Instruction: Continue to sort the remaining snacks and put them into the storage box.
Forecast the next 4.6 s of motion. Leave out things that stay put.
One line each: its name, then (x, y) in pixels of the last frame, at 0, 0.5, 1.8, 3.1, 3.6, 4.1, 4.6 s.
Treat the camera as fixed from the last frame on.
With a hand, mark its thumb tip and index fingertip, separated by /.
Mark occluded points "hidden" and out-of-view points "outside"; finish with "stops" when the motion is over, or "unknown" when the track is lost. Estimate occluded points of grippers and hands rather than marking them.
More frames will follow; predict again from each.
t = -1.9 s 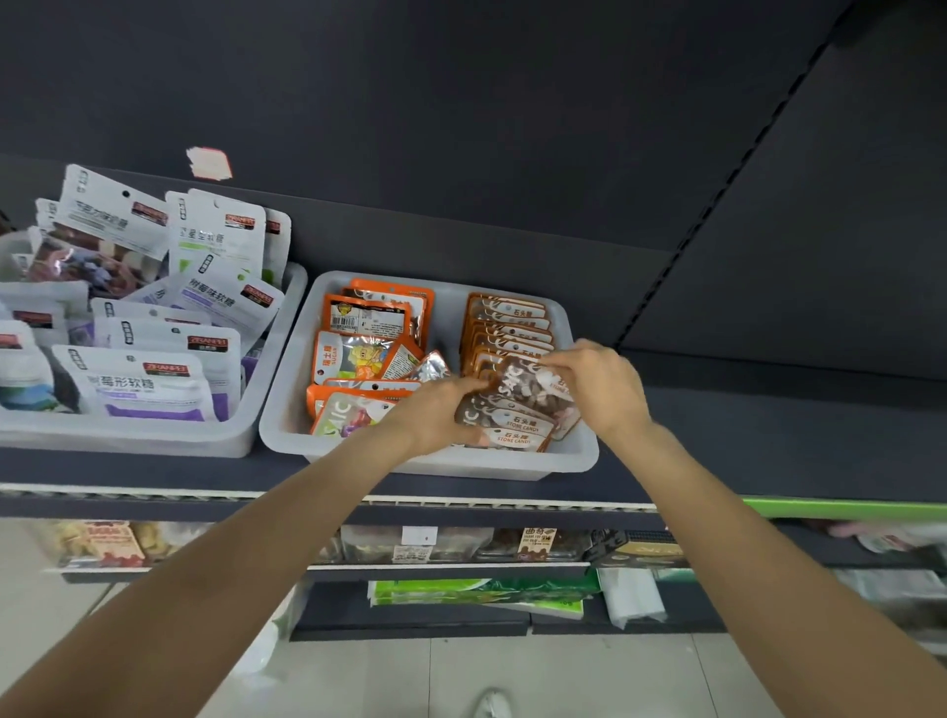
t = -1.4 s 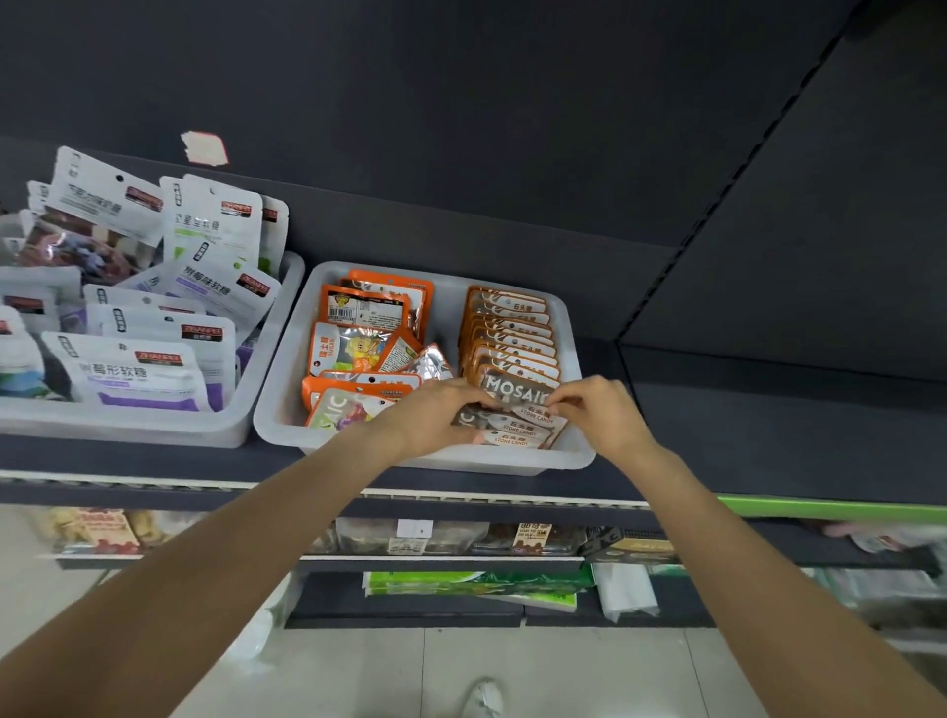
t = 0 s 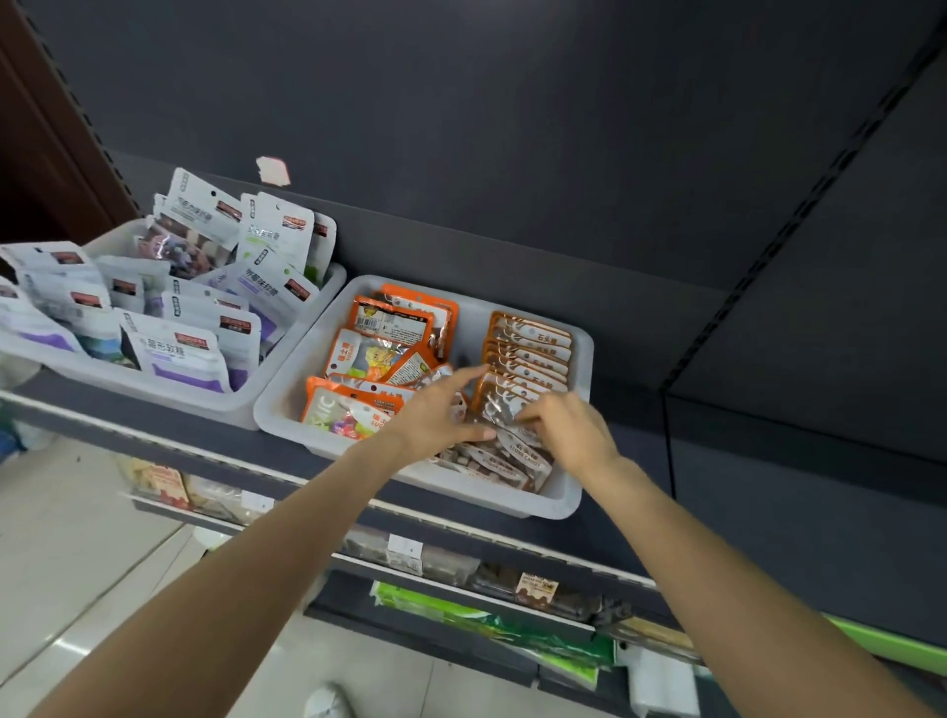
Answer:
row of brown candy packets: (527, 360) (520, 382) (517, 389) (514, 392) (515, 393) stops
left hand: (493, 430)/(487, 364) (503, 425)/(482, 359) (500, 351)/(498, 330) (472, 384)/(471, 368) (483, 403)/(485, 380) (475, 408)/(476, 376) (496, 417)/(490, 371)
right hand: (519, 427)/(509, 418) (535, 404)/(542, 368) (528, 369)/(534, 347) (536, 420)/(537, 388) (534, 448)/(523, 430) (533, 460)/(533, 418) (555, 420)/(548, 390)

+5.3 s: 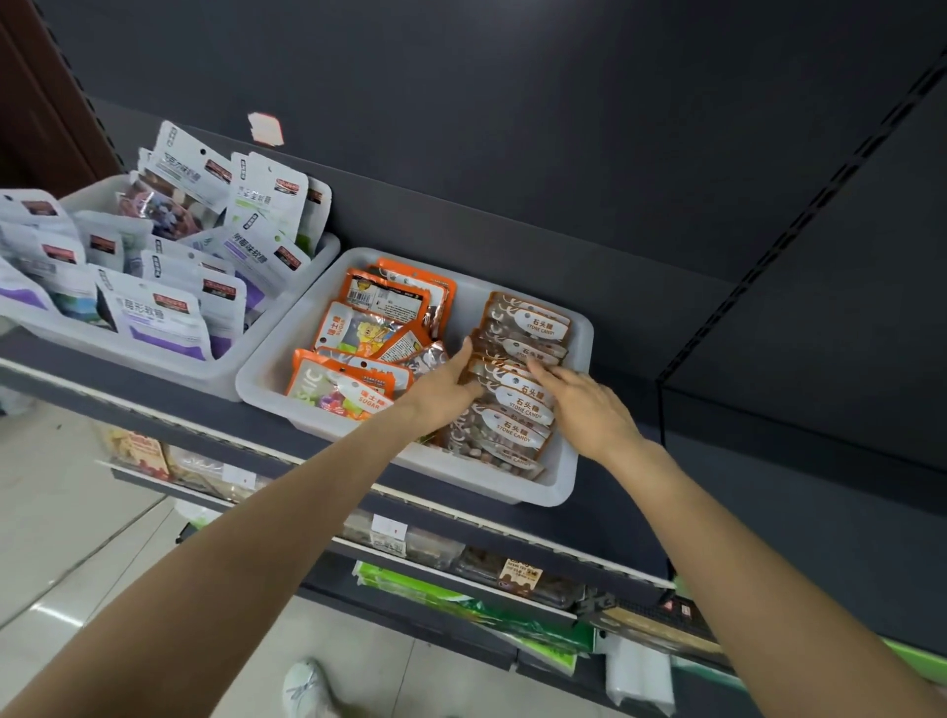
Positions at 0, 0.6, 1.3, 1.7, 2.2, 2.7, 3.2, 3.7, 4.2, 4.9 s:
orange candy packet with yellow and purple sweets: hidden hidden hidden hidden hidden (364, 321) (374, 326) (374, 324) (384, 322) (378, 251)
left hand: (483, 380)/(466, 335) (479, 373)/(468, 347) (330, 317)/(342, 297) (337, 311)/(347, 248) (348, 306)/(343, 255) (343, 318)/(366, 300) (350, 336)/(372, 299) (352, 330)/(376, 293) (364, 328)/(376, 277) (360, 218)/(358, 220)
right hand: (551, 396)/(528, 351) (526, 406)/(539, 364) (406, 338)/(408, 312) (385, 315)/(411, 276) (403, 297)/(410, 299) (369, 312)/(384, 324) (382, 340)/(422, 290) (423, 312)/(421, 305) (436, 290)/(454, 288) (446, 281)/(445, 287)

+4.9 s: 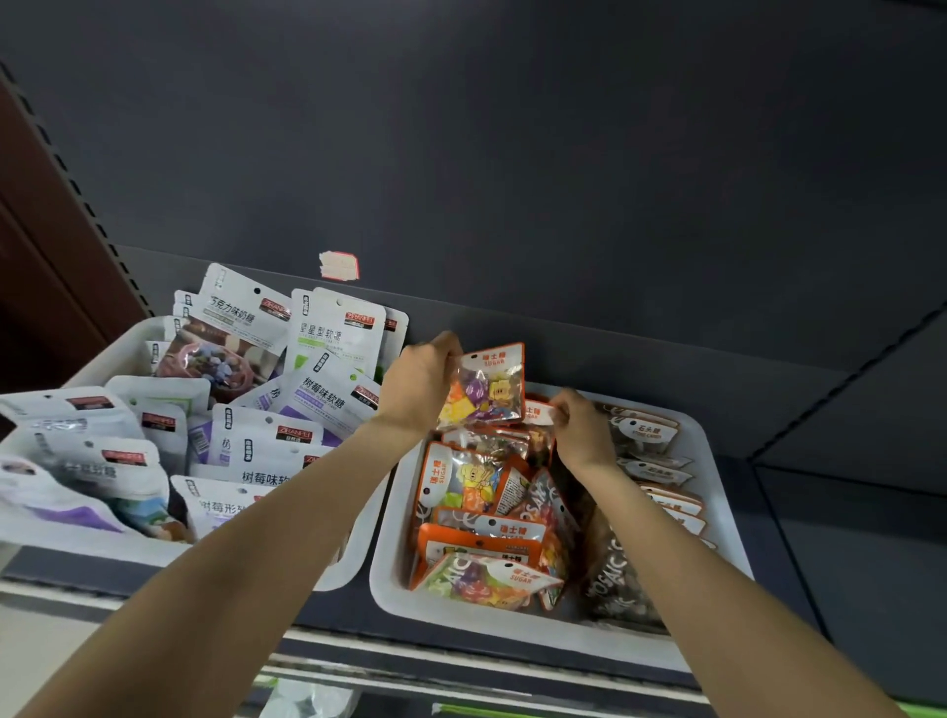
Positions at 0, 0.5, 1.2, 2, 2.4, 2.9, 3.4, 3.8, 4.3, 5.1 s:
orange candy packet with yellow and purple sweets: (482, 386) (493, 401) (487, 393) (499, 431) (499, 439) hidden hidden hidden hidden hidden
orange fruit candy packet: hidden hidden (501, 406) (501, 406) (501, 406) (483, 425) (481, 431) (547, 440) (534, 471) (535, 424)
left hand: (460, 353)/(453, 353) (475, 374)/(463, 377) (468, 371)/(456, 375) (479, 450)/(494, 412) (488, 447)/(505, 399) (476, 473)/(494, 446) (477, 473)/(494, 424) (476, 478)/(493, 428) (475, 479)/(491, 428) (474, 481)/(496, 450)
right hand: (553, 405)/(549, 409) (552, 415)/(554, 400) (526, 439)/(520, 440) (538, 417)/(547, 405) (531, 425)/(529, 429) (518, 408)/(518, 387) (512, 420)/(517, 422) (589, 407)/(587, 403) (542, 428)/(524, 426) (564, 386)/(567, 384)

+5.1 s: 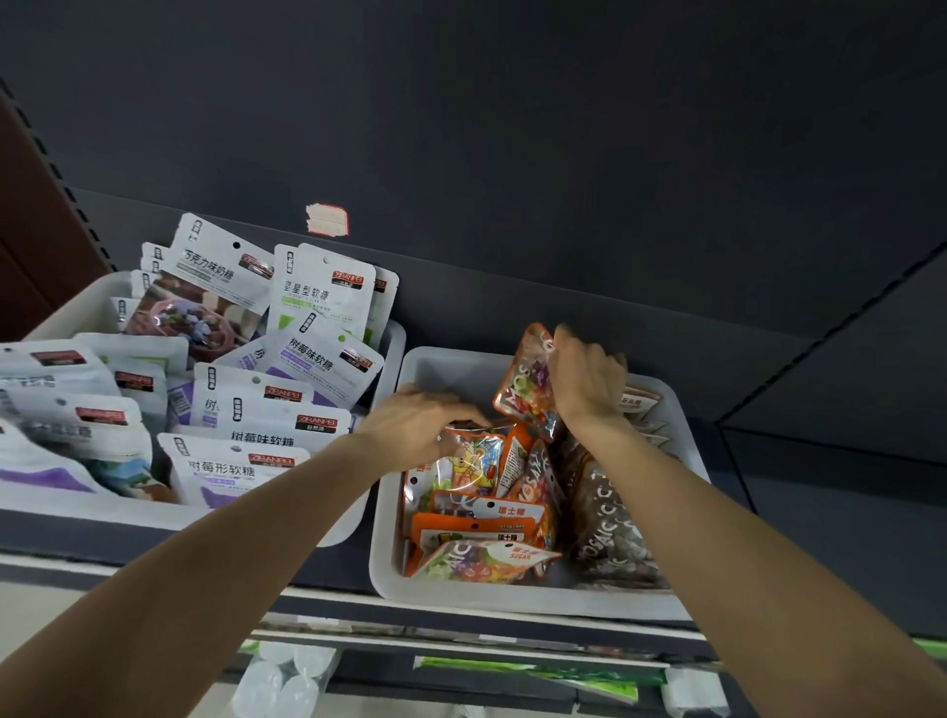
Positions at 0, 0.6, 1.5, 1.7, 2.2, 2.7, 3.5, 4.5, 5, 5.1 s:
orange fruit candy packet: (533, 382) (530, 372) (487, 407) (487, 389) (485, 377) (485, 377) (485, 377) hidden hidden hidden
orange fruit candy packet: hidden hidden hidden hidden hidden (486, 460) (483, 426) (486, 399) stops
left hand: (467, 441)/(489, 411) (470, 446)/(484, 409) (455, 398)/(462, 371) (470, 389)/(471, 354) (453, 454)/(470, 405) (440, 475)/(469, 456) (442, 457)/(464, 446) (453, 396)/(449, 380) (446, 386)/(452, 383) (449, 384)/(457, 388)
right hand: (556, 349)/(558, 346) (562, 326)/(565, 329) (499, 413)/(493, 394) (518, 404)/(515, 373) (498, 426)/(503, 422) (512, 466)/(504, 440) (529, 397)/(518, 392) (526, 412)/(514, 413) (520, 404)/(510, 401) (514, 401)/(505, 392)

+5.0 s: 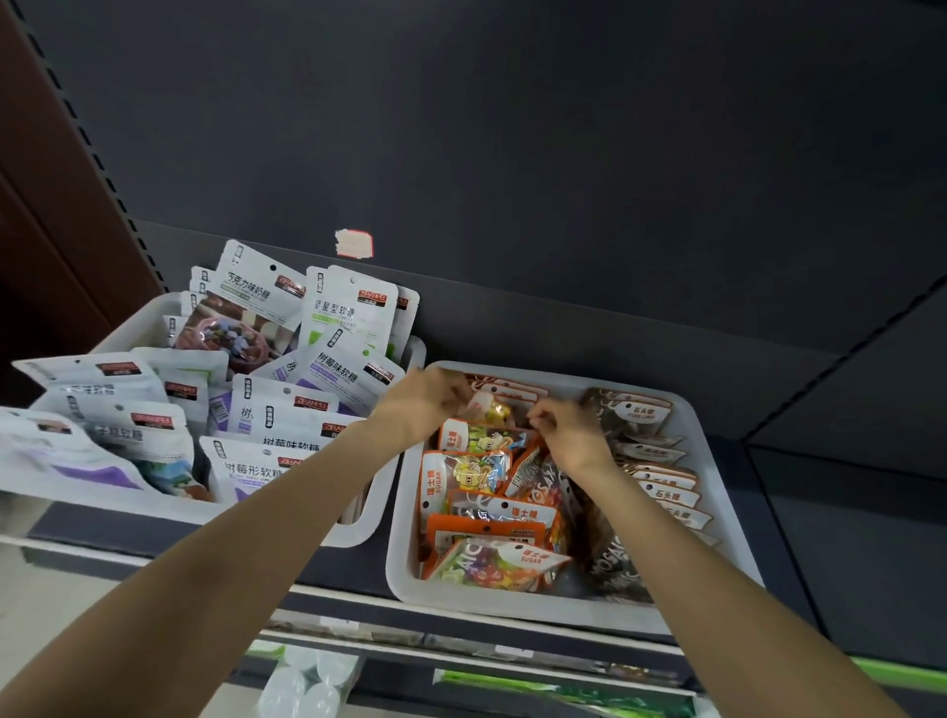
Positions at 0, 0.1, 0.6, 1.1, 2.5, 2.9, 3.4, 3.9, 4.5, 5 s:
orange fruit candy packet: (499, 406) (496, 411) (496, 399) (489, 423) (490, 418) (490, 413) (485, 404) (498, 433) (498, 431) hidden
orange fruit candy packet: (466, 475) (466, 475) (466, 475) (466, 475) (466, 475) (466, 475) (466, 475) (466, 475) (472, 474) (496, 417)
orange candy packet with white back label: (525, 471) (525, 471) (525, 471) (525, 471) (525, 471) (525, 471) (544, 482) (531, 476) stops
left hand: (462, 398)/(468, 396) (465, 396)/(473, 400) (468, 421)/(466, 412) (475, 391)/(483, 381) (477, 394)/(477, 388) (493, 382)/(498, 377) (475, 370)/(480, 362) (460, 421)/(476, 388) (450, 441)/(454, 430) (458, 434)/(461, 393)
right hand: (535, 416)/(525, 413) (529, 413)/(520, 404) (537, 399)/(531, 399) (533, 390)/(518, 385) (528, 415)/(523, 405) (513, 444)/(524, 417) (550, 437)/(545, 431) (534, 428)/(530, 404) (523, 431)/(509, 400) (539, 415)/(544, 416)

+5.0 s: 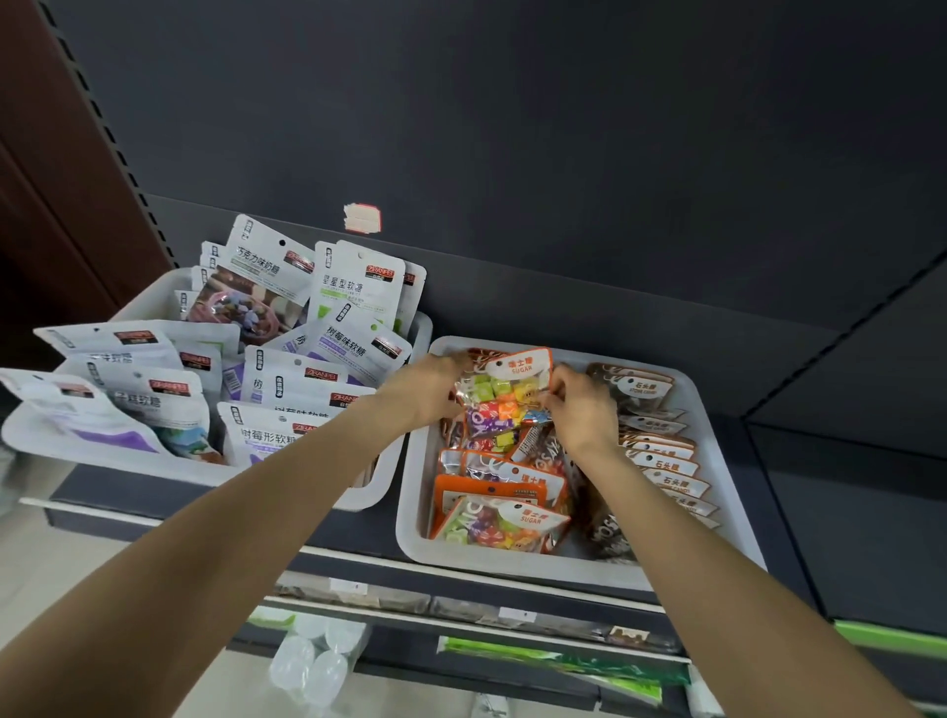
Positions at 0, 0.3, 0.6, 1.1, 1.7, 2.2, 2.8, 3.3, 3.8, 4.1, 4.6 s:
orange fruit candy packet: (502, 389) (508, 391) (480, 358) (494, 351) (506, 375) (504, 379) (499, 377) (499, 377) hidden hidden hidden
orange candy packet with white back label: (534, 446) (534, 446) (534, 446) (534, 446) (534, 446) (534, 446) (536, 448) (515, 416) (504, 399) (512, 406) (518, 385)
left hand: (464, 406)/(467, 367) (473, 394)/(469, 360) (443, 347)/(437, 339) (451, 328)/(447, 319) (468, 354)/(476, 350) (487, 405)/(485, 358) (490, 438)/(480, 379) (494, 403)/(480, 390) (470, 361)/(472, 335) (497, 442)/(502, 350) (494, 404)/(510, 372)
right hand: (543, 389)/(548, 389) (543, 407)/(547, 405) (516, 407)/(518, 374) (527, 403)/(529, 400) (534, 403)/(525, 396) (544, 433)/(533, 382) (530, 425)/(533, 426) (537, 371)/(544, 373) (551, 381)/(550, 377) (548, 377)/(552, 373) (568, 382)/(557, 364)

